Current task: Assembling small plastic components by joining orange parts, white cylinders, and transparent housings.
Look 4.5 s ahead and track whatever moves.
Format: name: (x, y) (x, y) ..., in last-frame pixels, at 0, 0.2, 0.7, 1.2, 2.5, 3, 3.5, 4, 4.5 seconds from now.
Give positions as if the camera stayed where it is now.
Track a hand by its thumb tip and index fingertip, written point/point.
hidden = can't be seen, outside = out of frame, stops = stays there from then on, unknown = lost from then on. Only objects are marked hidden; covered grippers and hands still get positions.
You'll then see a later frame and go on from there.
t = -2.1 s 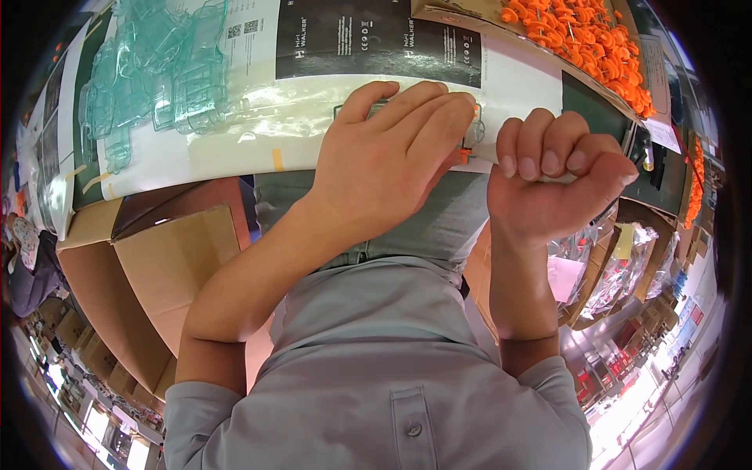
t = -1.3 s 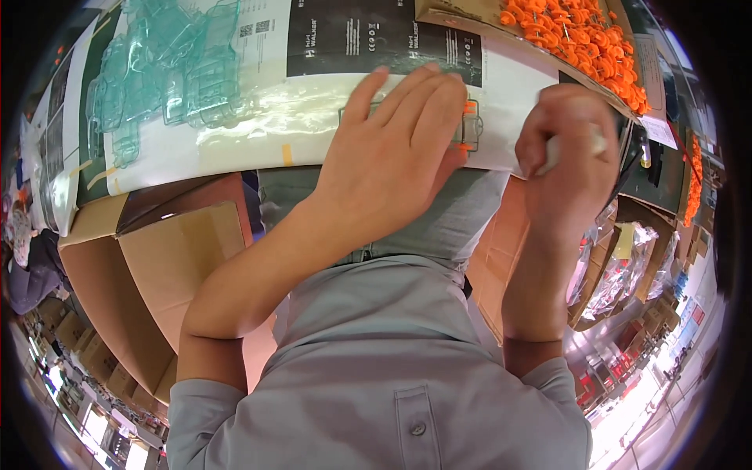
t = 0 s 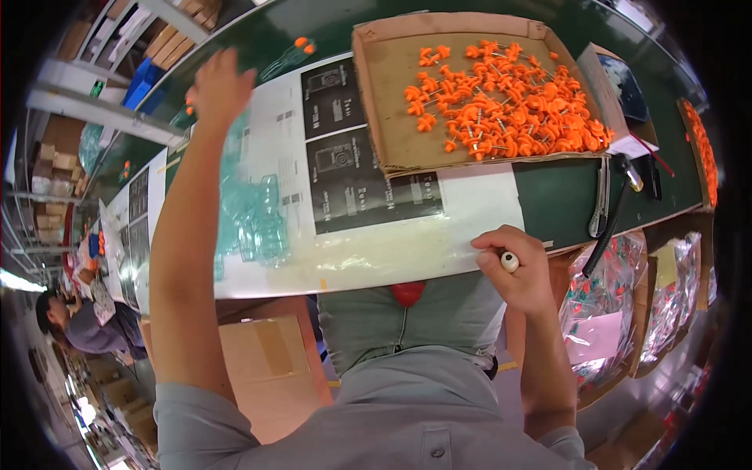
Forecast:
white applicator bottle: (509, 261) (515, 260) (514, 260) (513, 246) (446, 136) (466, 201) (497, 239) (486, 264) (498, 251)
clear teal plastic housing: (217, 128) (216, 125) (297, 132) (404, 262) (386, 262) stops
metal axle with orange gears: hidden hidden hidden hidden (405, 187) (409, 236) (431, 258) stops
left hand: (249, 75)/(231, 52) (223, 117)/(203, 108) (291, 163)/(293, 129) (405, 281)/(423, 257) (386, 241)/(380, 215) (402, 255)/(390, 213) (420, 277)/(408, 225) (418, 279)/(406, 229) (423, 276)/(416, 234)
right hand: (481, 254)/(481, 243) (485, 253)/(483, 245) (484, 250)/(484, 244) (482, 235)/(480, 230) (407, 145)/(418, 143) (421, 173)/(425, 193) (593, 181)/(549, 237) (580, 195)/(539, 257) (586, 199)/(548, 248)

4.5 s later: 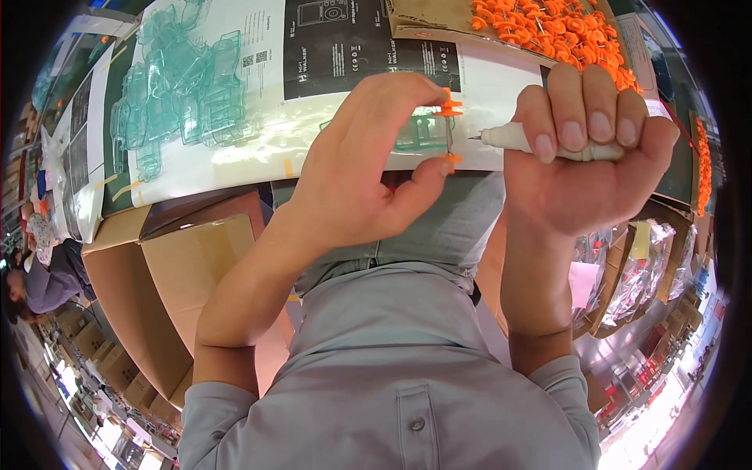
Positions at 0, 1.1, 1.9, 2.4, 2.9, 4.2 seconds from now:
white applicator bottle: (552, 141) (501, 110) (489, 101) (515, 145) (492, 145) (484, 134)
metal axle with orange gears: (450, 133) (446, 129) (450, 130) (456, 130) (459, 135) (437, 112)
left hand: (432, 161)/(441, 94) (425, 144)/(432, 100) (427, 148)/(430, 90) (430, 150)/(433, 107) (430, 150)/(432, 106) (407, 153)/(399, 89)
right hand: (662, 119)/(628, 153) (579, 74)/(531, 97) (543, 44)/(515, 80) (600, 109)/(537, 119) (555, 113)/(512, 130) (443, 139)/(439, 96)

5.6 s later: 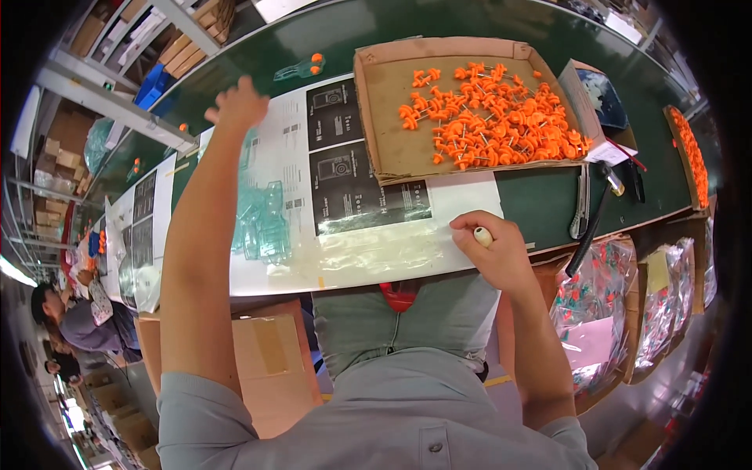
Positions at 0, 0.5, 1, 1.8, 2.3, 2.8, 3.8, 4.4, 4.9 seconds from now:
white applicator bottle: (483, 236) (494, 238) (496, 229) (420, 120) (450, 204) (470, 238) (469, 242) (445, 224) (458, 235)
clear teal plastic housing: (250, 143) (283, 144) (388, 217) (405, 254) (380, 258) (380, 258) (392, 257) stops
metal axle with orange gears: hidden hidden hidden hidden (411, 221) (408, 255) (417, 253) stops
left hand: (262, 104)/(244, 81) (292, 146)/(287, 113) (378, 243)/(392, 214) (403, 258)/(405, 238) (394, 242)/(391, 203) (400, 272)/(385, 225) (412, 263)/(413, 229) (409, 266)/(408, 231) (415, 267)/(414, 236)
right hand: (458, 232)/(458, 226) (467, 235)/(467, 231) (469, 224)/(467, 222) (425, 121)/(420, 112) (410, 180)/(406, 192) (512, 171)/(500, 208) (509, 190)/(488, 220) (456, 167)/(447, 201) (485, 179)/(468, 208)

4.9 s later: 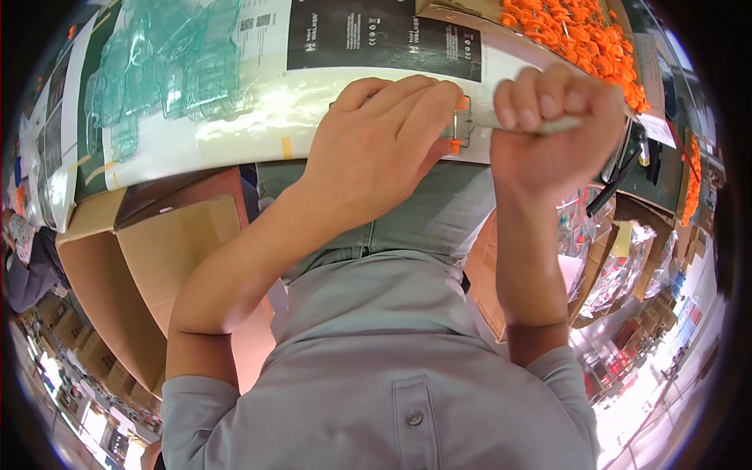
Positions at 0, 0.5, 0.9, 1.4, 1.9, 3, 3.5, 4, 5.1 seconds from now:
white applicator bottle: (535, 122) (529, 160) (535, 101) (500, 138) (517, 134) (511, 121) (527, 120) (544, 95) (516, 141)
left hand: (434, 142)/(456, 98) (438, 140)/(457, 96) (434, 142)/(446, 99) (415, 143)/(423, 82) (415, 143)/(426, 84) (414, 145)/(451, 98) (416, 142)/(452, 94) (419, 143)/(447, 101) (417, 141)/(436, 63)
right hand: (603, 77)/(567, 97) (610, 139)/(547, 142) (530, 57)/(508, 97) (459, 133)/(467, 87) (483, 119)/(485, 87) (577, 88)/(559, 99) (626, 123)/(575, 101) (560, 49)/(511, 68) (477, 130)/(481, 92)

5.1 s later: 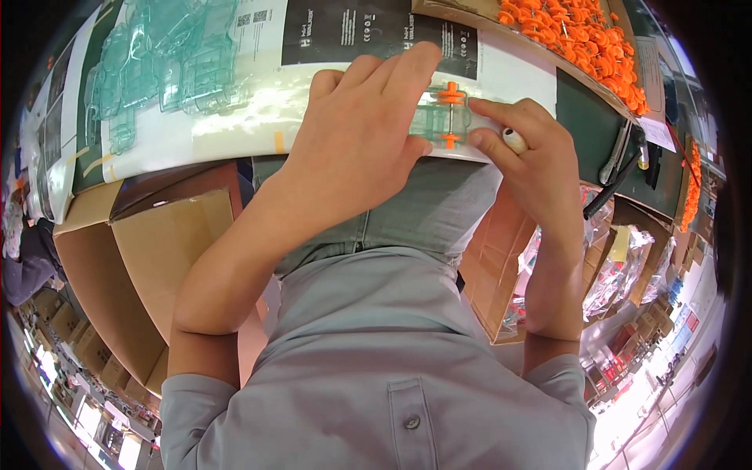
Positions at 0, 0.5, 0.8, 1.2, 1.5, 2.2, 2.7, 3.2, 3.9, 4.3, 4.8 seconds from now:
white applicator bottle: (513, 141) (543, 141) (543, 142) (547, 194) (545, 210) (539, 150) (522, 161) (513, 158) (526, 125) (522, 141) (375, 140)
clear teal plastic housing: (416, 117) (419, 118) (437, 128) (474, 167) (475, 174) outside hidden hidden hidden hidden hidden
metal axle with orange gears: (450, 115) (451, 116) (473, 133) (479, 165) (474, 176) outside hidden hidden hidden hidden hidden
clear teal plastic housing: hidden hidden hidden hidden hidden hidden hidden (155, 8) outside outside outside
clear teal plastic housing: hidden hidden hidden hidden hidden hidden hidden hidden (295, 168) (316, 137) (306, 158)
left hand: (412, 138)/(433, 59) (407, 147)/(435, 81) (419, 152)/(450, 77) (431, 196)/(478, 115) (429, 201)/(480, 120) (353, 23)/outside unknown
right hand: (474, 128)/(479, 90) (638, 138)/(567, 108) (541, 127)/(509, 78) (513, 226)/(506, 94) (492, 231)/(499, 106) (516, 117)/(498, 101) (494, 137)/(485, 129) (482, 135)/(477, 128) (493, 96)/(481, 102) (474, 121)/(470, 111) (343, 157)/(350, 111)

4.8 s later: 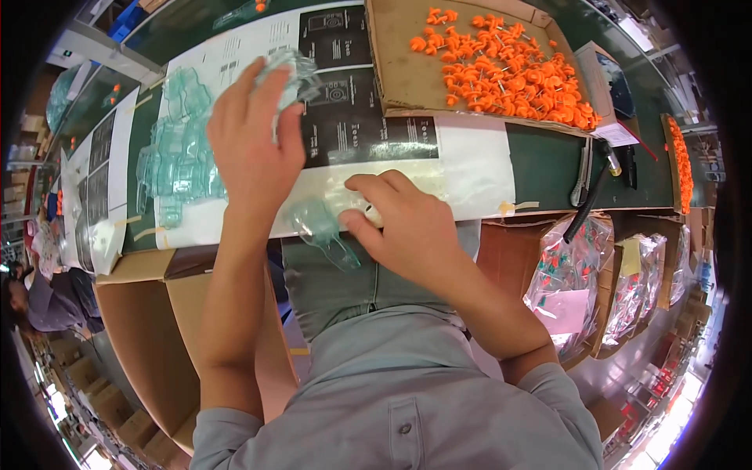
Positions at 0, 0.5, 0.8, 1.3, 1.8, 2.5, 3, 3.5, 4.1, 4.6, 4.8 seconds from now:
white applicator bottle: (371, 215) (374, 262) (369, 258) (361, 253) (353, 247) (454, 90) (420, 42) (483, 32) (459, 163) (508, 178) (505, 177)
clear teal plastic housing: (282, 80) (315, 120) (271, 154) (266, 172) (234, 157) (320, 195) (389, 204) (382, 200) stops
clear teal plastic housing: hidden hidden hidden hidden (270, 167) (305, 116) stops
metal axle with orange gears: hidden hidden hidden hidden hidden hidden hidden (434, 52) (415, 179) (420, 190) (427, 200)
left hand: (300, 108)/(301, 73) (322, 141)/(309, 100) (286, 157)/(257, 116) (300, 179)/(281, 141) (259, 174)/(238, 138) (335, 222)/(341, 183) (405, 234)/(422, 199) (384, 172)/(387, 138) (396, 197)/(396, 145) (403, 217)/(394, 147) (406, 226)/(399, 156)
right hand: (350, 230)/(352, 196) (361, 268)/(358, 243) (318, 236)/(315, 210) (311, 201)/(303, 174) (345, 250)/(346, 241) (411, 91)/(406, 73) (416, 46)/(416, 33) (436, 28)/(433, 26) (415, 132)/(403, 144) (606, 134)/(571, 158) (612, 140)/(575, 171)

